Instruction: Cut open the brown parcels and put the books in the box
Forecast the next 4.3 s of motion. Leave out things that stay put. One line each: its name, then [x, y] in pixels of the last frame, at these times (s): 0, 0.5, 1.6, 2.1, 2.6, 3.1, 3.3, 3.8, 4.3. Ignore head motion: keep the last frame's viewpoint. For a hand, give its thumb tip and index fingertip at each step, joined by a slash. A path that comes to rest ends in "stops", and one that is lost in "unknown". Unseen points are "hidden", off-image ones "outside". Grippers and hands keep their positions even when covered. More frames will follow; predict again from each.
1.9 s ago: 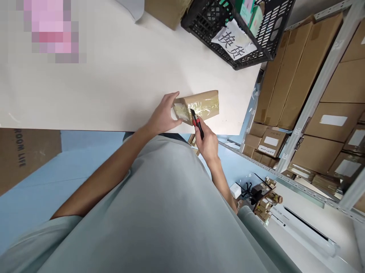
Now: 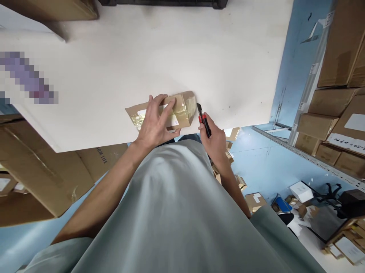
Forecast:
small brown cardboard parcel: [163, 112] [173, 106] [135, 113] [129, 116] [135, 117] [138, 115] [139, 118] [136, 117] [136, 117]
red and black utility knife: [204, 121] [187, 126] [146, 141] [142, 143] [143, 146] [151, 151] [149, 154] [149, 149] [149, 149]
left hand: [186, 132]/[178, 99] [172, 135]/[144, 91] [119, 113]/[123, 100] [115, 116]/[122, 105] [121, 116]/[126, 106] [125, 116]/[128, 104] [126, 117]/[128, 108] [119, 114]/[129, 106] [120, 116]/[131, 106]
right hand: [202, 125]/[201, 111] [186, 131]/[181, 113] [144, 148]/[148, 128] [137, 150]/[146, 129] [138, 152]/[148, 132] [149, 160]/[158, 145] [145, 161]/[152, 143] [147, 157]/[154, 137] [145, 157]/[154, 138]

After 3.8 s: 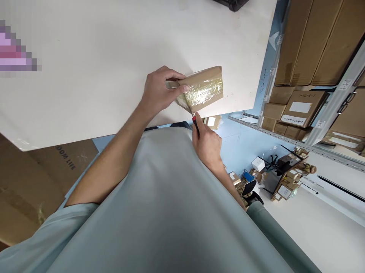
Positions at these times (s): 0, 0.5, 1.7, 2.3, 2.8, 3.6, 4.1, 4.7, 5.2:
red and black utility knife: [195, 122] [196, 122] [195, 119] [199, 116] [200, 115] [227, 108] [220, 102] [216, 98] [218, 95]
left hand: [192, 84]/[187, 80] [194, 85]/[188, 80] [186, 88]/[184, 83] [191, 86]/[190, 86] [192, 80]/[189, 81] [224, 96]/[218, 69] [210, 90]/[200, 70] [209, 89]/[200, 71] [208, 93]/[199, 77]
right hand: [196, 128]/[197, 111] [197, 127]/[198, 112] [192, 121]/[191, 111] [200, 120]/[198, 105] [199, 119]/[200, 103] [228, 111]/[226, 100] [222, 107]/[217, 92] [221, 102]/[212, 88] [225, 98]/[213, 91]

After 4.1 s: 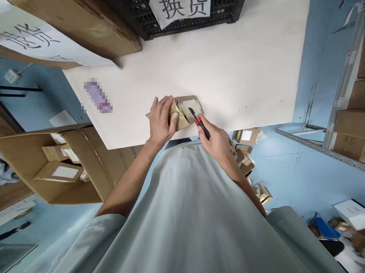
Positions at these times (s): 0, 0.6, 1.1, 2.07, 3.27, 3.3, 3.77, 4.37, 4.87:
small brown cardboard parcel: [176, 112] [177, 112] [178, 113] [161, 120] [149, 124] [149, 125] [154, 122] stops
red and black utility knife: [200, 123] [191, 120] [190, 117] [195, 117] [139, 123] [140, 123] [161, 119] [165, 120] [137, 121]
left hand: [180, 113]/[175, 95] [180, 113]/[177, 96] [179, 116]/[179, 101] [130, 129]/[132, 114] [147, 129]/[145, 118] [147, 129]/[145, 118] [146, 128]/[143, 117] [143, 129]/[139, 118] [147, 129]/[141, 117]
right hand: [201, 128]/[198, 113] [193, 124]/[188, 110] [194, 121]/[188, 114] [189, 111]/[191, 114] [136, 126]/[145, 123] [136, 126]/[145, 122] [151, 126]/[162, 124] [159, 120]/[168, 119] [141, 123]/[145, 124]

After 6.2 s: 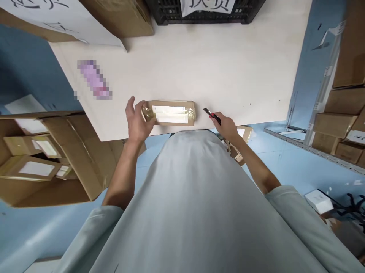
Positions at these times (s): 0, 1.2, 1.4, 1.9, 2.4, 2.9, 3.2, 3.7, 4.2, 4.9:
small brown cardboard parcel: [169, 113] [180, 114] [179, 114] [179, 115] [172, 116] [160, 118] [156, 122] [154, 117] [155, 119] [157, 119]
red and black utility knife: [213, 116] [206, 112] [206, 113] [211, 126] [220, 101] [214, 108] stops
left hand: [163, 117]/[151, 101] [195, 123]/[192, 97] [195, 123]/[192, 97] [196, 125]/[194, 101] [172, 127]/[168, 113] [170, 120]/[173, 118] [169, 125]/[174, 126] [171, 124]/[172, 122] [165, 121]/[167, 123] [153, 128]/[146, 115]
right hand: [213, 118]/[212, 116] [202, 115]/[200, 109] [201, 115]/[200, 111] [208, 127]/[206, 123] [219, 104]/[222, 96] [192, 109]/[188, 103] [192, 103]/[191, 103] [187, 93]/[186, 89] [183, 120]/[183, 120] [192, 129]/[188, 110]

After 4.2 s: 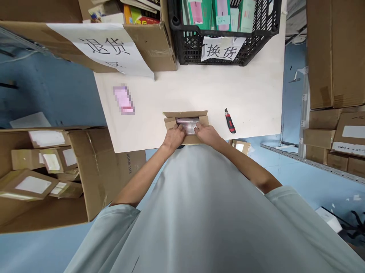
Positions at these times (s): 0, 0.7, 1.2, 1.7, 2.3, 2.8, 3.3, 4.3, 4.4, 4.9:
small brown cardboard parcel: [187, 127] [187, 128] [187, 124] [186, 124] [184, 127] [183, 126] [187, 125] [179, 114] stops
white and pink paperback book: [188, 124] [188, 124] [190, 125] [190, 127] [187, 129] [188, 128] [190, 128] [200, 117] [196, 111] [189, 81]
left hand: [183, 132]/[183, 135] [172, 138]/[166, 128] [187, 123]/[189, 122] [191, 126]/[191, 128] [187, 129]/[187, 129] [186, 127]/[188, 127] [193, 129]/[194, 130] [178, 108]/[178, 113] [174, 100]/[171, 111] [161, 75]/[158, 96]
right hand: [199, 131]/[198, 132] [205, 139]/[202, 123] [200, 137]/[201, 114] [203, 135]/[201, 114] [203, 134]/[201, 114] [201, 135]/[197, 116] [201, 135]/[204, 117] [201, 130]/[201, 112] [199, 127]/[202, 109] [212, 107]/[235, 58]

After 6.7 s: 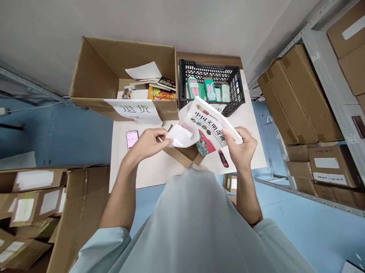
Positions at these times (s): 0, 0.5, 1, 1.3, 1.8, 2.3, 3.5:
white and pink paperback book: [210, 129] [193, 144] [180, 142] [177, 142] [191, 132] [199, 147] [203, 135]
translucent plastic wrapper: [184, 132] [175, 144] [158, 139] stops
left hand: [172, 140]/[165, 145] [167, 148]/[166, 141] [158, 143]/[156, 138] [156, 142]/[155, 137] [164, 140]/[161, 131] [182, 150]/[182, 148] [204, 156]/[200, 153]
right hand: [223, 128]/[225, 137] [203, 142]/[204, 147] [190, 144]/[192, 147] [182, 141]/[182, 142] [201, 130]/[204, 136] [220, 124]/[216, 125] [197, 150]/[198, 144]

